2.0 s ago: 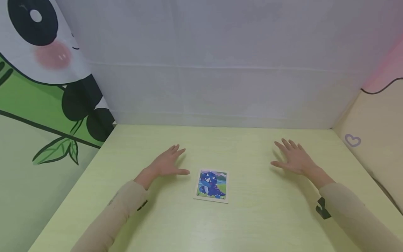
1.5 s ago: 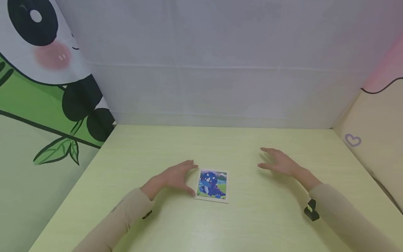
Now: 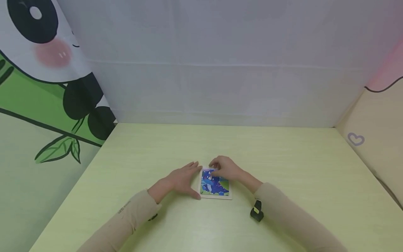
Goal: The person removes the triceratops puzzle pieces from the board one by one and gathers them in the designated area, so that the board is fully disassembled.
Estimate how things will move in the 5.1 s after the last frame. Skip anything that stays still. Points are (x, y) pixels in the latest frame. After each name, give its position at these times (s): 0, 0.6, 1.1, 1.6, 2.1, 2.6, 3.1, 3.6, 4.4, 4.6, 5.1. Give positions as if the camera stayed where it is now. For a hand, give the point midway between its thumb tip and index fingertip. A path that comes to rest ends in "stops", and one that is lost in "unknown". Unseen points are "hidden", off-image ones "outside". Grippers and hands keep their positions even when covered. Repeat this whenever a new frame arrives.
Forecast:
blue and purple corner puzzle piece: (207, 173) (207, 173) (207, 173) (207, 172) (207, 173) (206, 173) (209, 170) (223, 162) (245, 161) stops
right hand: (204, 170) (202, 172) (202, 172) (203, 171) (201, 172) (203, 172) (205, 169) (219, 161) (241, 161) stops

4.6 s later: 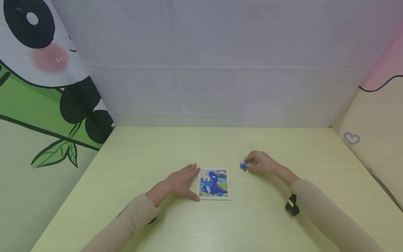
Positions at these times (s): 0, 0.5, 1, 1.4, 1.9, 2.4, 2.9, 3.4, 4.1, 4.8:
right hand: (240, 165) (239, 166) (239, 164) (225, 164) (209, 171) (207, 175) (207, 174) stops

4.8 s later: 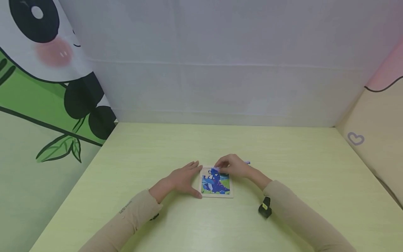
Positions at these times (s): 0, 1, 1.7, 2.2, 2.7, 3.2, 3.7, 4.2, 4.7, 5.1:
blue triceratops head puzzle piece: (215, 172) (215, 169) (216, 170) (218, 167) (237, 162) (258, 161) (260, 163) stops
right hand: (211, 169) (211, 171) (211, 170) (213, 168) (233, 162) (254, 162) (255, 163) (255, 163) (250, 161) (231, 162)

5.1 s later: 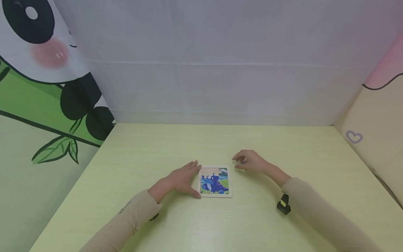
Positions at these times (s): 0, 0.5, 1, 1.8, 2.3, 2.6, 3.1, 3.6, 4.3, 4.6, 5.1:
mountain and lake corner puzzle piece: (223, 172) (223, 172) (222, 172) (223, 173) (223, 172) (227, 170) (247, 164) (267, 165) (270, 167) stops
right hand: (229, 163) (218, 171) (218, 172) (218, 171) (218, 171) (223, 169) (243, 164) (263, 164) stops

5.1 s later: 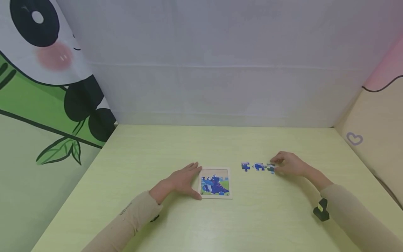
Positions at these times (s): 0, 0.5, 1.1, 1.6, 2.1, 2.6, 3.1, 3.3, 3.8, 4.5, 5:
light blue edge puzzle piece: (206, 181) (206, 181) (206, 181) (206, 181) (206, 181) (206, 180) (206, 181) (208, 180) (218, 175) (246, 176) (248, 178)
right hand: (265, 165) (240, 168) (205, 177) (202, 180) (202, 180) (202, 181) (201, 181) (202, 180) (213, 176) (241, 176) (242, 178)

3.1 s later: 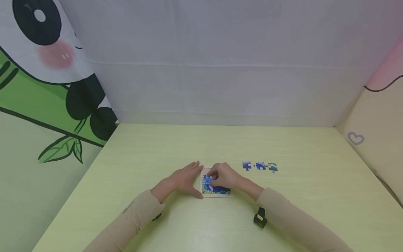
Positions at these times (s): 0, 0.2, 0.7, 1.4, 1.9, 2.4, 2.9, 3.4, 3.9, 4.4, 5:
light blue edge puzzle piece: (208, 180) (209, 179) (219, 174) (247, 175) (249, 177) (249, 177) (250, 178) hidden hidden hidden hidden
right hand: (203, 180) (203, 179) (214, 175) (242, 175) (244, 177) (244, 177) (244, 177) (233, 173) (215, 176) (211, 178) (211, 179)

